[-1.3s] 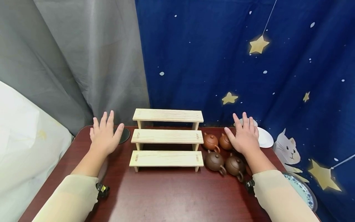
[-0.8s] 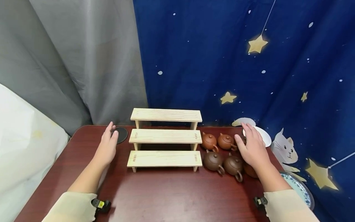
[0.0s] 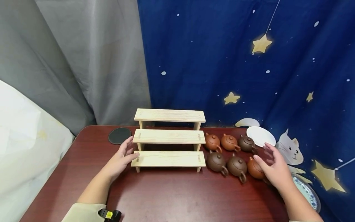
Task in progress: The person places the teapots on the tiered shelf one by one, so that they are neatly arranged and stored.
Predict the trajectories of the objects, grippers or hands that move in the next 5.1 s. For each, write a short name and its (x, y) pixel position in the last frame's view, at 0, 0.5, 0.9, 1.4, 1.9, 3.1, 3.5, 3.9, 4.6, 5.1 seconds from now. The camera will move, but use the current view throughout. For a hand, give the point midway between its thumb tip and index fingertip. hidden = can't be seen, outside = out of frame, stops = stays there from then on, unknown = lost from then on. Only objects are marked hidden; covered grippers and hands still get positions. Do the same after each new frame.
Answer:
reddish-brown clay teapot: (256, 168) (256, 168) (257, 168) (258, 164) (242, 144) (167, 107) (164, 109) stops
left hand: (132, 144) (136, 150) stops
right hand: (257, 150) (255, 161) (253, 166) (255, 163) (238, 142) (163, 105) (158, 106) (158, 106) (189, 116) (216, 132)

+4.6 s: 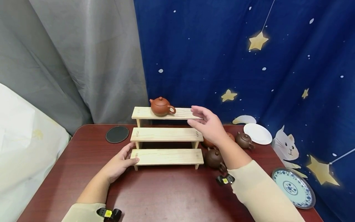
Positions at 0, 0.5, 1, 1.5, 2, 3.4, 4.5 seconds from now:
dark brown clay teapot: (234, 163) (234, 163) (234, 163) (234, 163) (234, 163) (225, 130) (189, 105)
right hand: (187, 114) (214, 130) (233, 144) (236, 156) (232, 161) (221, 127) (186, 102)

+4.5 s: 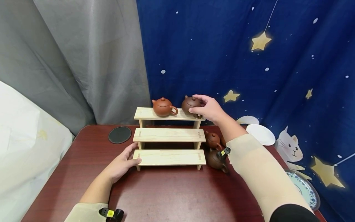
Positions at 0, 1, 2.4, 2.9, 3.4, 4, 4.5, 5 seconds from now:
dark brown clay teapot: (215, 159) (215, 159) (215, 159) (215, 159) (216, 159) (219, 156) (215, 149) (188, 140)
right hand: (188, 103) (194, 105) (216, 148) (216, 155) (214, 158) (217, 154) (213, 147) (186, 137)

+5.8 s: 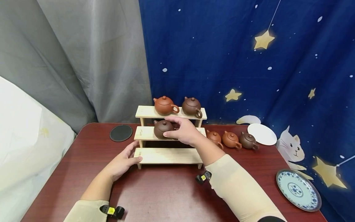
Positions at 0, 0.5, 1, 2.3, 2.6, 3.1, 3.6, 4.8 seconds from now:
dark brown clay teapot: (247, 141) (247, 141) (247, 141) (247, 141) (247, 141) (248, 140) (249, 136) (195, 132)
right hand: (160, 127) (159, 127) (166, 127) (246, 131) (247, 133) (243, 137) (244, 132) (190, 129)

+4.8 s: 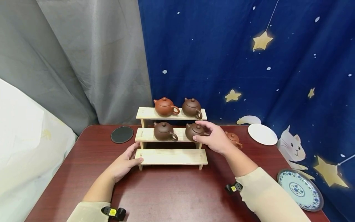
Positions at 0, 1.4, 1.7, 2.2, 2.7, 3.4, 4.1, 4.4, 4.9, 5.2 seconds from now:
orange-brown clay teapot: (233, 139) (233, 139) (233, 139) (233, 139) (231, 140) (233, 139) (213, 148) (195, 154) (170, 155) (164, 155)
right hand: (191, 130) (216, 131) (230, 133) (231, 136) (228, 138) (230, 137) (211, 148) (192, 153) (167, 154) (161, 153)

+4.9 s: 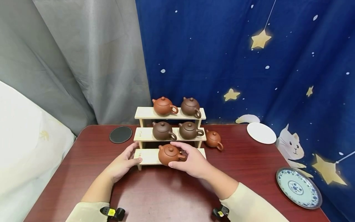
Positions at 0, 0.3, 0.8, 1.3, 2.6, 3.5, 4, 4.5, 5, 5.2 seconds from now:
orange-brown clay teapot: (169, 155) (163, 154) stops
orange-brown clay teapot: (214, 139) (214, 139) (214, 139) (214, 139) (214, 139) (213, 138) (214, 138) (216, 138) (218, 143) (217, 145)
right hand: (166, 154) (160, 153) (157, 153) (161, 153) (214, 138) (210, 134) (208, 137) (212, 136) (214, 141) (213, 144)

